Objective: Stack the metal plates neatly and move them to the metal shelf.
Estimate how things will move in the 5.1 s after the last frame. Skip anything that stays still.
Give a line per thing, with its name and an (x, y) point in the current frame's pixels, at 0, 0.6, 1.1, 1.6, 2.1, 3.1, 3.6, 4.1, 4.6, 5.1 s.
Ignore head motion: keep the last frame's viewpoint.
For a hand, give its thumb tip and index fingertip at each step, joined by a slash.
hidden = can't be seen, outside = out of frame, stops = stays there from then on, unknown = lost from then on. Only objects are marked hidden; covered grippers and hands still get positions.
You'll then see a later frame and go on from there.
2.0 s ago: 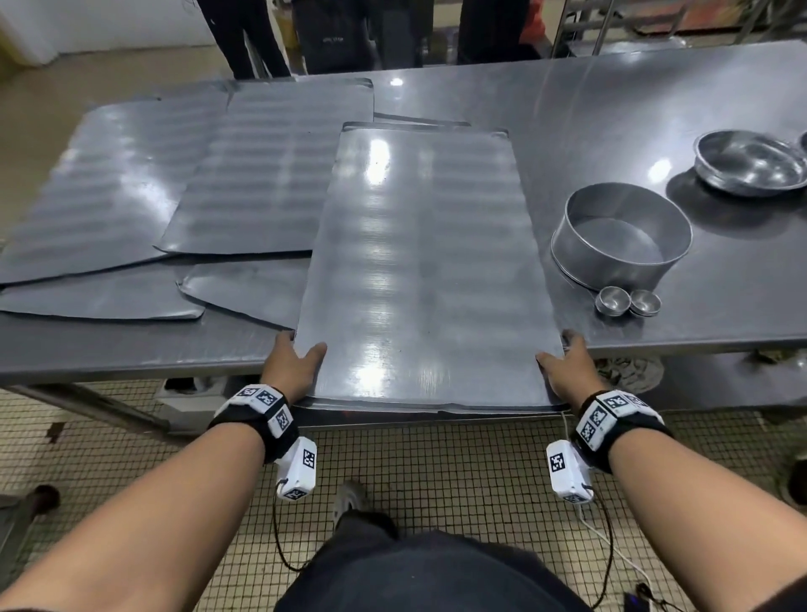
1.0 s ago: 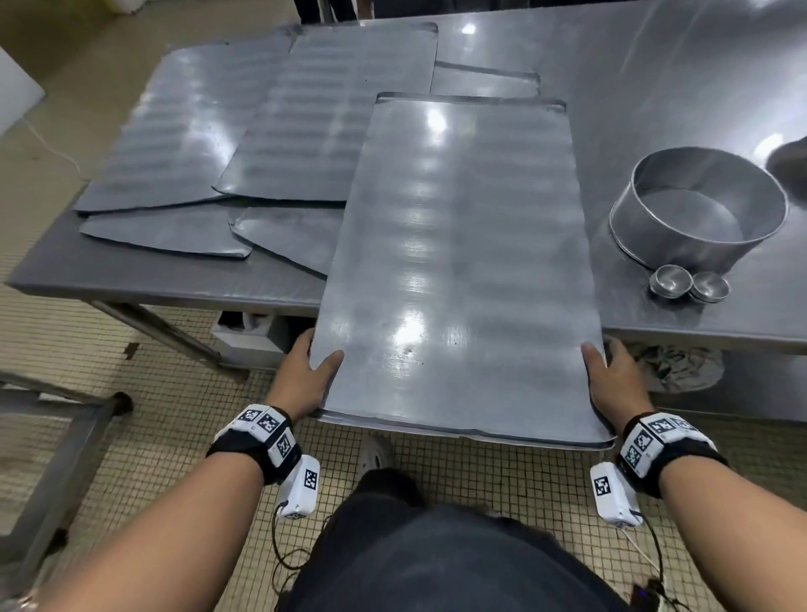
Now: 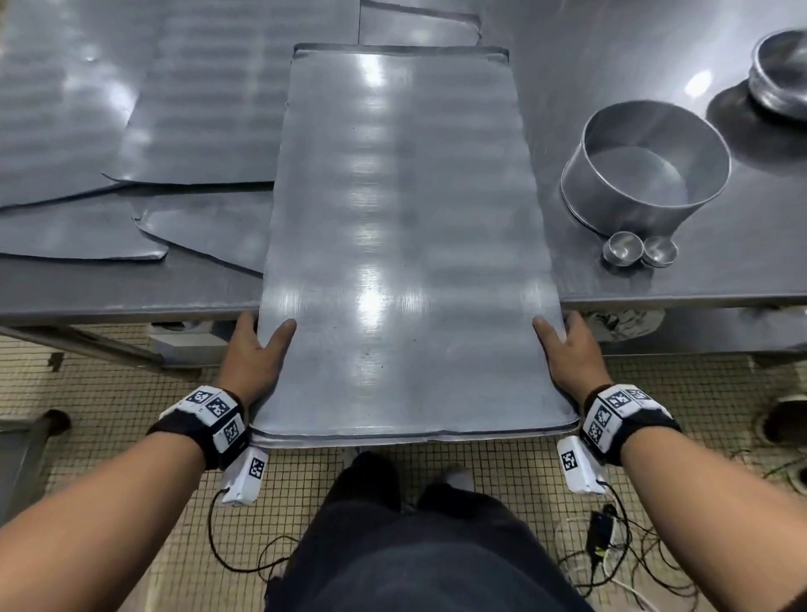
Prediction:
stack of rectangular metal plates: (407, 237) (414, 257) (413, 268) (370, 208) (146, 5) outside hidden outside outside outside
left hand: (293, 318)/(275, 313) (292, 330)/(273, 328) (281, 335)/(264, 332) (209, 302)/(206, 303) outside outside unknown
right hand: (537, 316)/(546, 321) (553, 327)/(561, 323) (569, 322)/(571, 317) (565, 268)/(569, 267) (427, 86)/(437, 76) outside outside outside outside outside

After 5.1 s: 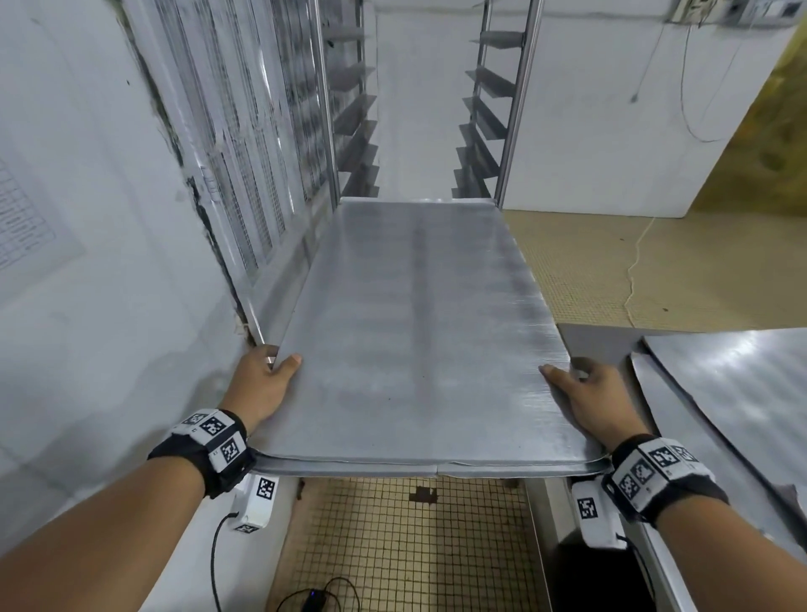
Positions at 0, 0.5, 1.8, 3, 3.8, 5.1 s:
stack of rectangular metal plates: (422, 328) (418, 322) (419, 277) (417, 246) (418, 238) (420, 216)
left hand: (297, 353)/(290, 357) (299, 339)/(286, 338) (340, 282)/(330, 284) (345, 244)/(336, 247) (346, 241)/(338, 244) (399, 253)/(392, 246)
right hand: (545, 368)/(560, 370) (525, 349)/(543, 362) (498, 288)/(516, 293) (481, 247)/(494, 257) (408, 280)/(416, 259) (420, 256)/(425, 250)

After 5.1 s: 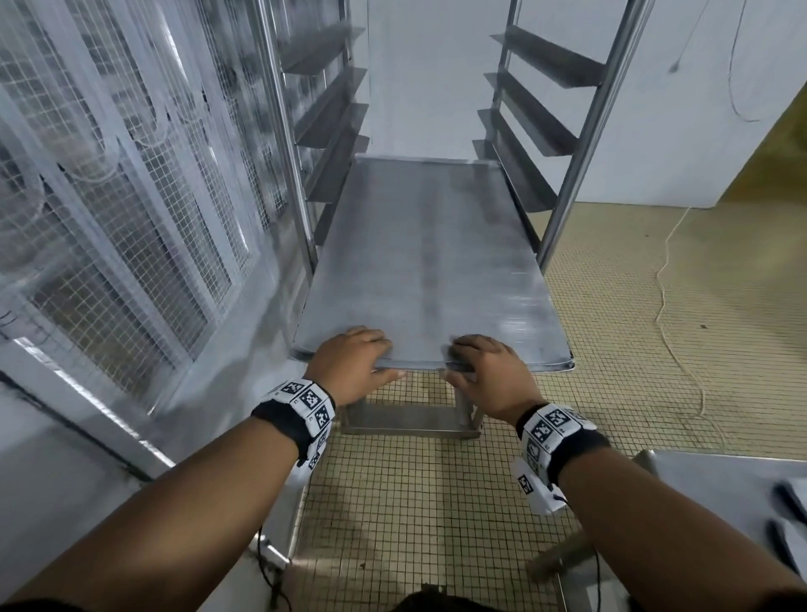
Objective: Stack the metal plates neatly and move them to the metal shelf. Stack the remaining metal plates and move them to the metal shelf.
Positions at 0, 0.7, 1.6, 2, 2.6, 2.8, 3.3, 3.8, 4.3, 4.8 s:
stack of rectangular metal plates: (431, 256) (429, 230) (429, 201) (427, 198) (426, 194) (426, 194) (426, 194) hidden hidden hidden
left hand: (406, 370)/(393, 342) (396, 312)/(387, 301) (409, 259)/(403, 249) (406, 250)/(400, 240) (407, 263)/(402, 245) (430, 278)/(427, 274) (696, 447)/(691, 434) outside outside outside
right hand: (442, 371)/(449, 348) (454, 316)/(457, 301) (457, 261)/(460, 253) (452, 252)/(456, 246) (449, 264)/(455, 254) (464, 288)/(471, 290) (736, 462)/(750, 460) outside outside outside

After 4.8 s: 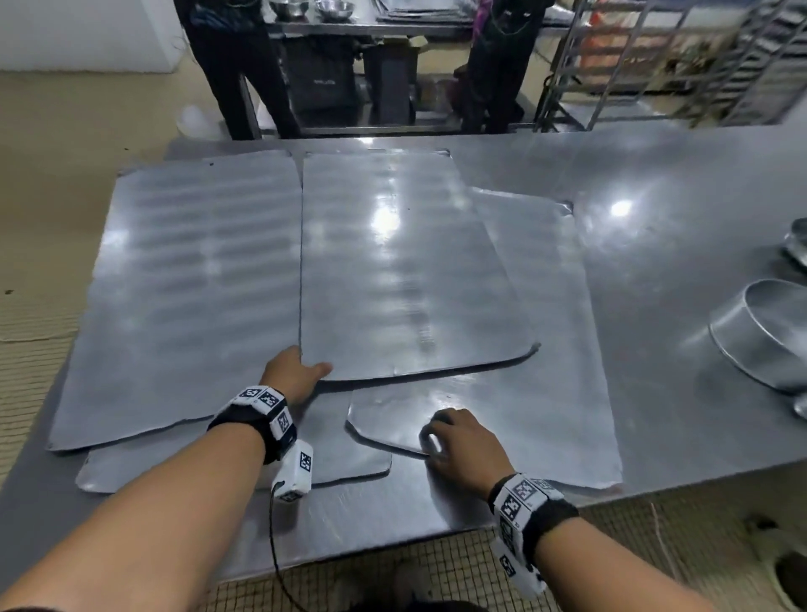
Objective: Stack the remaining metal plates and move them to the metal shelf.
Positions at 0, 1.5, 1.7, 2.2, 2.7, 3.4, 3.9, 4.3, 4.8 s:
ribbed rectangular metal plate: (401, 259) (413, 287) (412, 288) (419, 288) (446, 294) (443, 305) (442, 304) (468, 307) (478, 314)
smooth rectangular metal plate: (536, 385) (536, 385) (536, 385) (536, 385) (536, 385) (536, 385) (574, 166) (596, 176) (525, 252)
left hand: (331, 365)/(307, 363) (345, 324)/(334, 320) (347, 320)/(334, 315) (352, 317)/(337, 313) (372, 311)/(360, 305) (374, 278)/(353, 268) (380, 261)/(366, 257) (407, 252)/(393, 243) (416, 262)/(402, 258)
right hand: (427, 444)/(421, 443) (512, 306)/(525, 289) (511, 304)/(523, 295) (516, 308)/(530, 303) (540, 326)/(555, 320) (534, 283)/(549, 277) (532, 271)/(547, 258) (563, 276)/(576, 267) (575, 287)/(587, 278)

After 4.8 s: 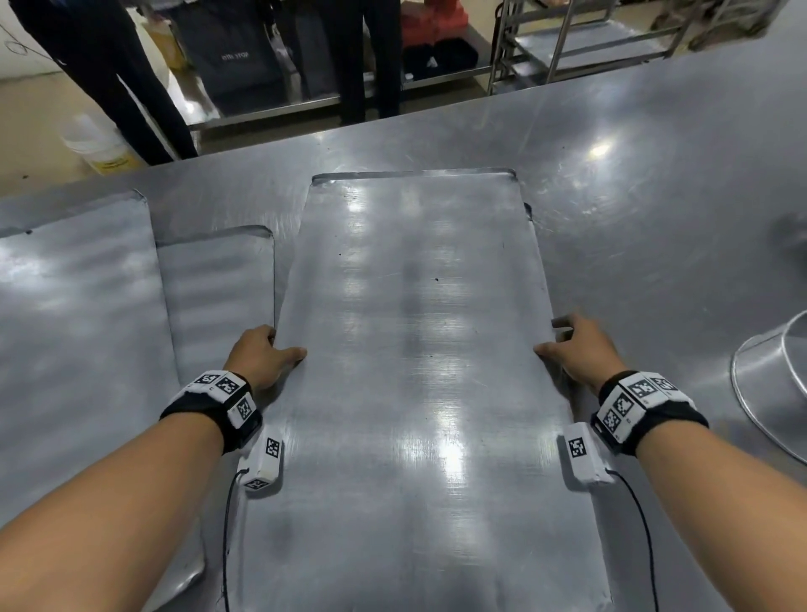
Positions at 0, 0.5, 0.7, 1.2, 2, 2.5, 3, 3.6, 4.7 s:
ribbed rectangular metal plate: (419, 376) (428, 378) (426, 377) (460, 364) (465, 387) (475, 437) (479, 462) (488, 490) (479, 454)
smooth rectangular metal plate: (419, 397) (432, 402) (434, 405) (485, 400) outside hidden hidden hidden hidden
left hand: (305, 349)/(287, 344) (312, 349)/(297, 339) (309, 351)/(293, 353) (343, 348)/(329, 347) (346, 538)/(329, 502) outside/(358, 604) outside outside outside
right hand: (534, 348)/(550, 327) (545, 357)/(559, 338) (542, 361)/(557, 338) (574, 337)/(582, 320) (617, 544)/(624, 500) outside/(586, 589) outside outside outside/(678, 571)

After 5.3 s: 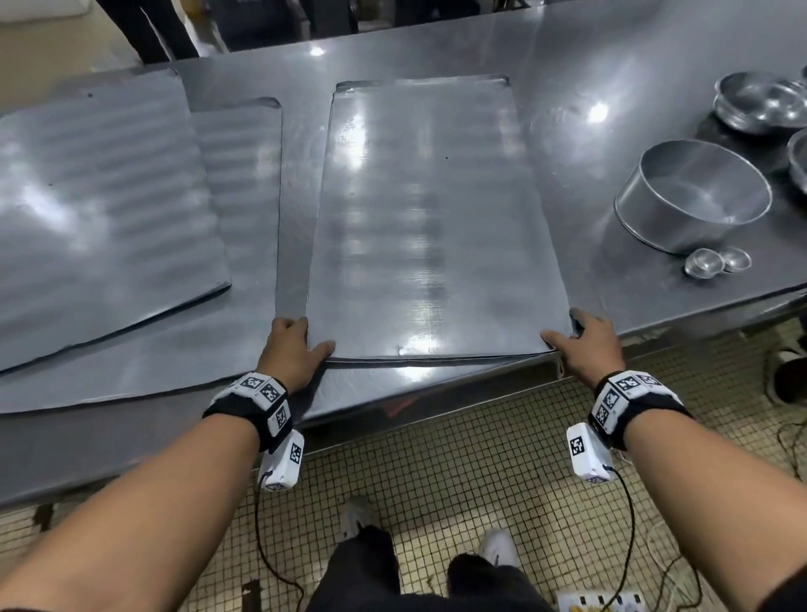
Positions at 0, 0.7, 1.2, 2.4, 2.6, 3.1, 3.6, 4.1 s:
ribbed rectangular metal plate: (431, 212) (469, 258) (463, 282) (474, 305) (476, 308) (470, 303) (470, 308) (470, 312)
smooth rectangular metal plate: (431, 216) (470, 261) (464, 285) (475, 308) (477, 310) (470, 305) (470, 310) (470, 314)
left hand: (333, 342)/(311, 343) (362, 416)/(351, 406) (385, 470)/(347, 416) (380, 506)/(351, 458) (383, 503)/(351, 460) (378, 420)/(348, 419) (377, 433)/(358, 435) (382, 424)/(350, 428)
right hand: (542, 332)/(572, 312) (589, 372)/(594, 334) (601, 392)/(610, 338) (612, 390)/(620, 355) (614, 390)/(623, 355) (601, 355)/(600, 348) (607, 362)/(605, 361) (602, 361)/(603, 359)

